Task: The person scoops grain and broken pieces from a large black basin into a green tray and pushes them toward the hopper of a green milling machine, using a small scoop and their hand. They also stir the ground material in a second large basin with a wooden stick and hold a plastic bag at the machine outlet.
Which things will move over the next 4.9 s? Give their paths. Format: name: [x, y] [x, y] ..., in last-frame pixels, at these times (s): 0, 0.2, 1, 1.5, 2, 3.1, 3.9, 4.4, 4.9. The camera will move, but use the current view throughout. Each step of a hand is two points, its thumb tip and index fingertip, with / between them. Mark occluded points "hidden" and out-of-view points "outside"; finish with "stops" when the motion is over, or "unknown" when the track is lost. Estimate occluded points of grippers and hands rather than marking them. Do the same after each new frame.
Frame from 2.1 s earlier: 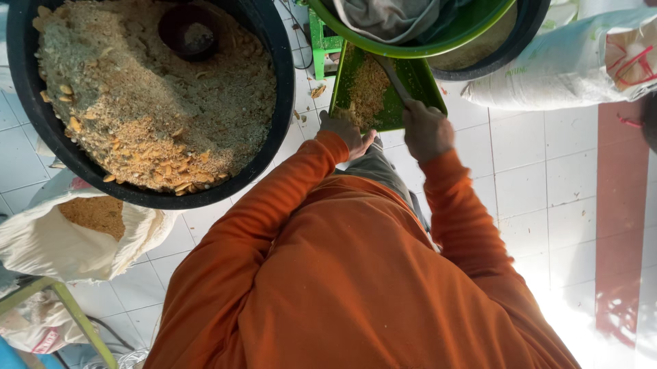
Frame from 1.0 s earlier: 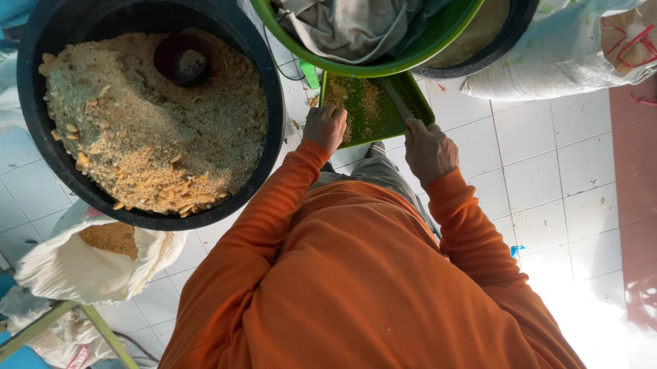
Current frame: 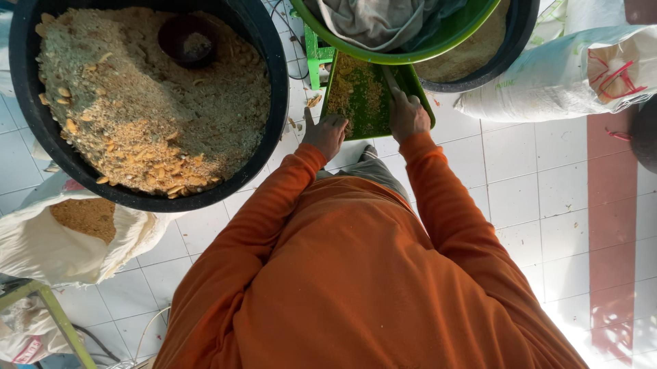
wooden spatula: [392, 83] [392, 91] [410, 105] [392, 104] [368, 98] [404, 67] [328, 35] stops
small dark maroon bowl scoop: [189, 40] [189, 40] [189, 40] [189, 40] [189, 40] [189, 40] [181, 40] [205, 68] [150, 34]
left hand: [344, 132]/[346, 120] [345, 131]/[348, 115] [344, 128]/[345, 118] [341, 142]/[334, 142] [340, 147]/[334, 144] [353, 119]/[353, 106] [256, 142]/[242, 129] [248, 134]/[234, 122] [258, 143]/[247, 131]
right hand: [396, 105]/[399, 93] [402, 122]/[404, 112] [420, 145]/[427, 128] [411, 157]/[418, 136] [400, 135]/[402, 129] [417, 80]/[417, 58] [198, 42]/[215, 51] [241, 79]/[217, 57] [186, 45]/[144, 24]

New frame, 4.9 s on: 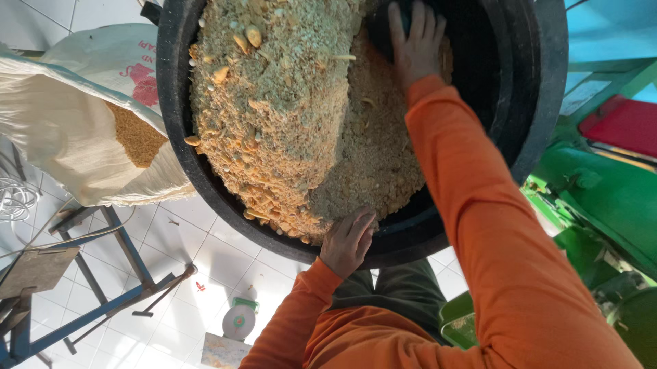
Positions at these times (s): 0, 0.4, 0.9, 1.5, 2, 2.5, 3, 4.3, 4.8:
small dark maroon bowl scoop: [392, 29] [396, 94] [415, 139] [369, 94] [416, 135] [406, 141] [369, 68] [459, 216] outside
left hand: [370, 230]/[372, 212] [386, 222]/[384, 199] [391, 196]/[373, 171] [388, 174]/[362, 153] [399, 150]/[388, 125] [385, 161]/[367, 144] [374, 156]/[357, 141] [430, 161]/[433, 117] [467, 251]/[478, 224]
right hand: [395, 44]/outside [408, 98]/[386, 57] [405, 149]/[431, 105] [380, 91]/[358, 55] [421, 134]/[441, 83] [412, 140]/[422, 95] [390, 68]/[369, 24] [476, 160]/[470, 130] [517, 269]/[507, 226]

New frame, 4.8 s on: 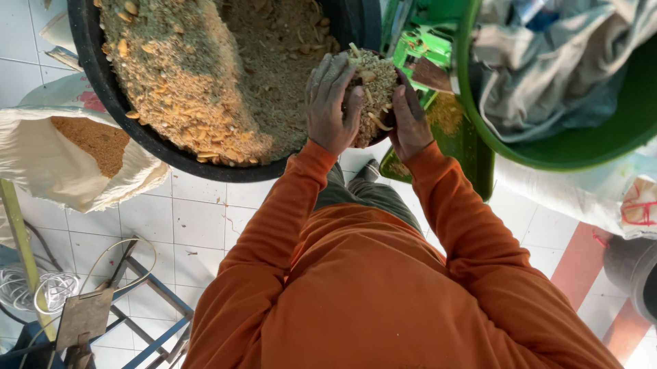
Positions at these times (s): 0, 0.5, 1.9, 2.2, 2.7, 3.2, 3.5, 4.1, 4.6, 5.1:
small dark maroon bowl scoop: [371, 100] [429, 148] [469, 145] [447, 138] [461, 155] [490, 182] [494, 191] [400, 132] [285, 32] [311, 15]
left hand: [358, 92]/[353, 66] [439, 134]/[443, 125] [433, 135]/[435, 101] [416, 138]/[421, 107] [407, 143]/[419, 114] [425, 165]/[442, 142] [425, 171]/[436, 149] [366, 135]/[368, 113] [290, 109]/[291, 98] [357, 148]/[361, 132]
right hand: [403, 87]/[392, 68] [472, 147]/[456, 124] [452, 146]/[496, 123] [421, 157]/[447, 137] [423, 183]/[451, 174] [486, 207]/[529, 203] [508, 224]/[533, 221] [429, 161]/[440, 127] [507, 129]/[498, 130] [556, 88]/[545, 92]

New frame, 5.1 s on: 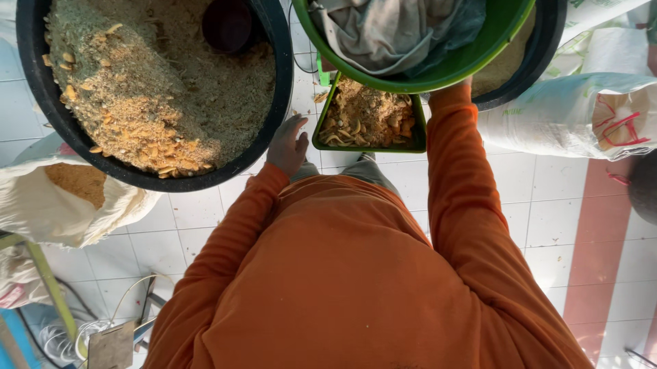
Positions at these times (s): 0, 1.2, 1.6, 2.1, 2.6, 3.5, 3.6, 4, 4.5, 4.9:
wooden spatula: hidden [412, 110] [410, 110] [395, 108] [391, 111] [384, 105] [393, 109] [405, 109] [404, 113] [417, 119]
left hand: [305, 135]/[305, 119] [317, 126]/[316, 105] [363, 98]/[366, 70] [359, 100]/[362, 78] [355, 108]/[361, 81] [352, 113]/[357, 88] [353, 113]/[359, 87] [360, 107]/[367, 90] [348, 122]/[359, 98] [348, 122]/[354, 98]
right hand: [465, 25]/[460, 32] [424, 133]/[425, 127] [413, 128]/[416, 121] [414, 131]/[416, 125] [389, 125]/[391, 116] [382, 124]/[388, 121] [398, 131]/[400, 122] [409, 129]/[413, 130] [407, 124]/[406, 123] [423, 141]/[430, 129]

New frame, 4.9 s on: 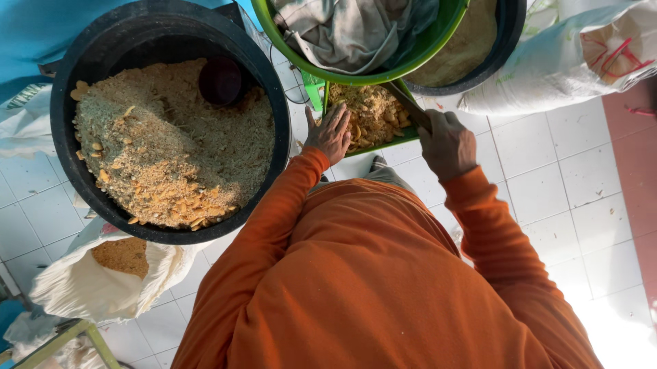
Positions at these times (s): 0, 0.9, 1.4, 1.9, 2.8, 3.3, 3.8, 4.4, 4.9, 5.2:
wooden spatula: [409, 105] [400, 101] [384, 105] [375, 98] [363, 100] [381, 102] [417, 117] [387, 106] [391, 103] [372, 101]
left hand: [348, 133]/[348, 110] [348, 133]/[345, 111] [345, 135]/[341, 114] [345, 134]/[340, 112] [348, 134]/[343, 110] [354, 111]/[346, 92] [370, 70]/[359, 61] [350, 82]/[345, 82] [358, 131]/[355, 113] [357, 134]/[356, 117]
right hand: [422, 126]/[425, 113] [405, 120]/[404, 112] [395, 123]/[394, 120] [391, 121]/[391, 112] [384, 129]/[383, 118] [393, 130]/[395, 122] [432, 148]/[432, 137] [399, 124]/[402, 121] [414, 120]/[411, 110] [389, 119]/[392, 111]

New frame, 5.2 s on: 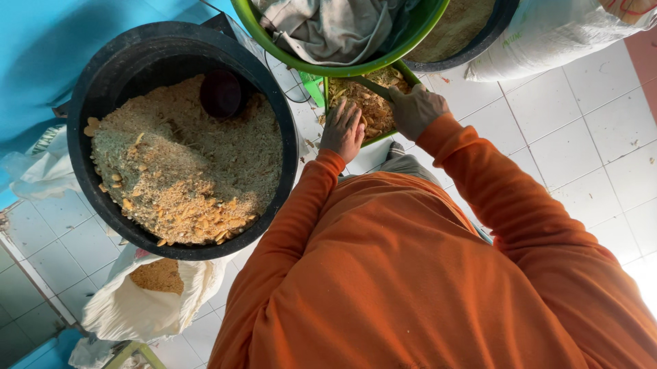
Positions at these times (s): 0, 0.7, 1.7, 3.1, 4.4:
wooden spatula: [374, 88] [393, 89] [423, 91] [379, 90] [370, 93]
left hand: [364, 124]/[360, 107] [366, 125]/[362, 106] [393, 106]/[394, 83] [356, 117]/[343, 93] [353, 114]/[341, 93]
right hand: [394, 103]/[397, 95] [408, 105]/[406, 95] [453, 127]/[450, 110] [393, 105]/[394, 101] [381, 109]/[382, 109]

